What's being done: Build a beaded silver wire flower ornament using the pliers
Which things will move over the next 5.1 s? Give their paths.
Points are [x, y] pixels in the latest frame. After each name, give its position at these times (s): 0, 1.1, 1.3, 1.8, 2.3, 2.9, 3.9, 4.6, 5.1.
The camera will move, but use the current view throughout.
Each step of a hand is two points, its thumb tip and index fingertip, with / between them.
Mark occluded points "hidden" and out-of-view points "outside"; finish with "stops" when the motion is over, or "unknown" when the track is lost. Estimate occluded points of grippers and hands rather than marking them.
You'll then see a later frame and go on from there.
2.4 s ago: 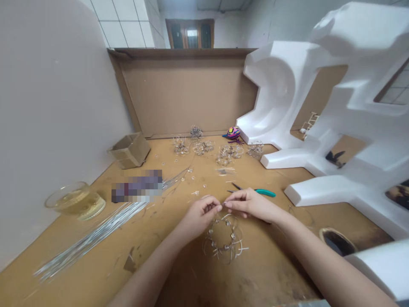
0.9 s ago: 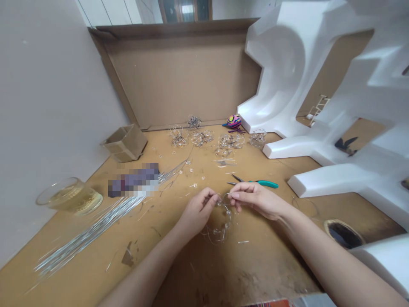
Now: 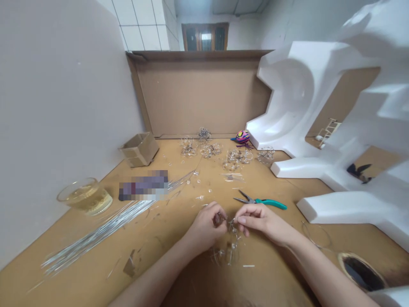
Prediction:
beaded silver wire flower ornament: [226, 242] [225, 240] [226, 240] [226, 240] [227, 242] [225, 245] [227, 242] [238, 229] [238, 233]
left hand: [222, 223]/[226, 223] [224, 221]/[224, 217] [225, 219]/[224, 218] [224, 217]/[227, 219] [223, 225]/[225, 222] [222, 225]/[225, 221] [227, 214]/[226, 219] [225, 212]/[227, 216] [229, 215]/[236, 212]
right hand: [238, 219]/[237, 224] [238, 212]/[233, 214] [240, 209]/[237, 213] [236, 219]/[235, 224] [236, 223]/[233, 227] [237, 228]/[234, 234] [238, 210]/[236, 206] [241, 214]/[241, 215] [240, 217]/[237, 218]

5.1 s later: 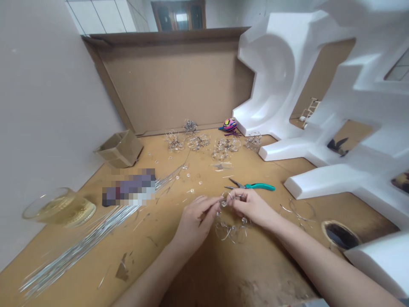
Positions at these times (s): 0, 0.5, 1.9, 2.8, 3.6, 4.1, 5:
left hand: [219, 205]/[226, 201] [219, 209]/[226, 211] [220, 213]/[222, 220] [219, 201]/[222, 207] stops
right hand: [230, 205]/[228, 206] [233, 208]/[228, 210] [236, 210]/[235, 210] [231, 206]/[230, 207] stops

